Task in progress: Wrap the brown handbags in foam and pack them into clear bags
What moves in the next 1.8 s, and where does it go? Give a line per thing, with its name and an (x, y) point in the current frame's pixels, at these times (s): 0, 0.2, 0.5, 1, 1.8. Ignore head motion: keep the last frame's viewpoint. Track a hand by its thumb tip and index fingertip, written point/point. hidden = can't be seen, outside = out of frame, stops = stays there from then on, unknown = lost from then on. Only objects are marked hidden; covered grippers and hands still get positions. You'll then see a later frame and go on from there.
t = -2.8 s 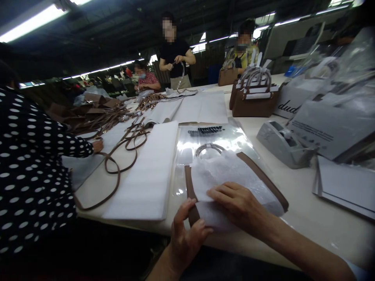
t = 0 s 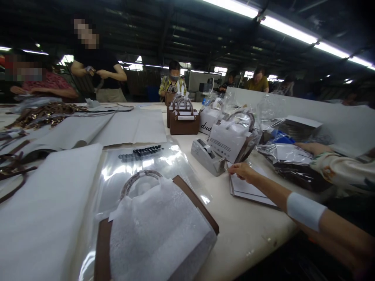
foam-wrapped brown handbag: hidden (164, 239) (166, 235) (169, 225) (168, 235)
piece of clear tape: (227, 166) (229, 187) outside outside hidden
right hand: (229, 168)/(233, 170) (226, 187)/(228, 190) outside outside outside

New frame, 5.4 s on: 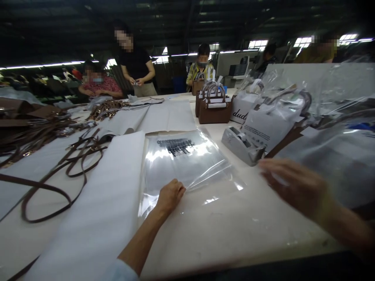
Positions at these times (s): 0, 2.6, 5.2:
clear printed plastic bag: (185, 168) (198, 197) (225, 167)
left hand: (183, 188)/(183, 194) (253, 264)/(271, 273) (206, 178)/(205, 181)

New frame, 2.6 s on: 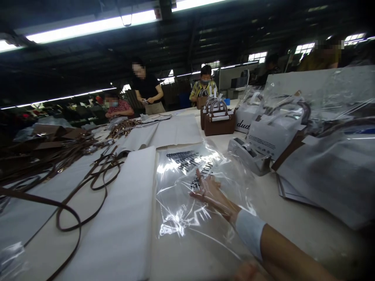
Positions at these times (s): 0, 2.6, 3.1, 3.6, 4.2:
foam-wrapped brown handbag: (331, 176) (331, 176) (366, 177) outside (264, 251)
clear printed plastic bag: (202, 199) (207, 179) (211, 193) (202, 194) (206, 198)
left hand: (259, 266)/(275, 274) (212, 187)/(212, 190) (224, 184)/(216, 191) (230, 194)/(222, 200) (222, 231)/(232, 221)

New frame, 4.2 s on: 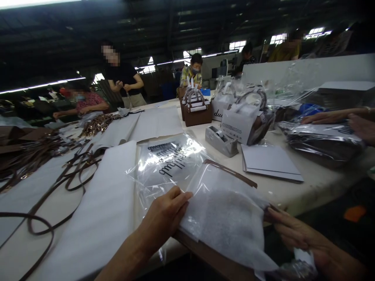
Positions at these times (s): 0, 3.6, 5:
foam-wrapped brown handbag: (226, 215) (182, 164) (175, 167)
clear printed plastic bag: (173, 180) (166, 168) (162, 167)
white cardboard sheet: (271, 161) (227, 202) (169, 160)
left hand: (185, 203)/(194, 195) (179, 167)/(179, 169) (183, 185)/(183, 173)
right hand: (270, 214)/(268, 212) (260, 224)/(254, 215) (247, 173)/(244, 158)

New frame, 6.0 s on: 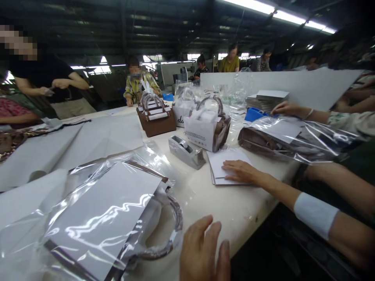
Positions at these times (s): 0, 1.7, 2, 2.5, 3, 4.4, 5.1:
foam-wrapped brown handbag: (117, 219) (133, 204) (126, 209) (125, 208) (128, 205) (110, 211) (95, 203)
clear printed plastic bag: (103, 219) (122, 215) (115, 225) (117, 225) (124, 220) (107, 223) (92, 222)
white cardboard sheet: (105, 215) (103, 192) (96, 194) (98, 189) (104, 187) hidden hidden
white cardboard sheet: (230, 165) (262, 250) outside (212, 260) (169, 224) (145, 192) (116, 208)
left hand: (214, 239)/(216, 224) (129, 227)/(122, 224) (129, 226)/(120, 221) (128, 225)/(119, 214) (133, 230)/(125, 222) (97, 189)/(96, 189) outside
right hand: (227, 178)/(222, 169) (283, 243)/(276, 236) outside (222, 212)/(219, 211) (186, 201)/(188, 198) (134, 213)/(134, 225) (44, 88)/(107, 117)

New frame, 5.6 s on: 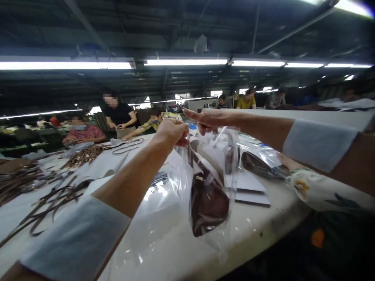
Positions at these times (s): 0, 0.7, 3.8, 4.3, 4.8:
foam-wrapped brown handbag: (208, 187) (233, 146) hidden hidden hidden
clear printed plastic bag: (208, 187) (236, 140) hidden hidden hidden
white cardboard sheet: (217, 168) (238, 152) hidden hidden hidden
brown handbag with wrapped handles: (186, 146) (186, 146) (180, 203) (178, 203) (182, 195)
white foam sheet: (104, 210) (104, 210) (104, 210) (71, 260) (83, 246)
left hand: (190, 126)/(190, 131) (208, 153)/(212, 154) (177, 224)/(158, 210) outside outside
right hand: (187, 115)/(202, 133) (239, 110)/(245, 115) unknown

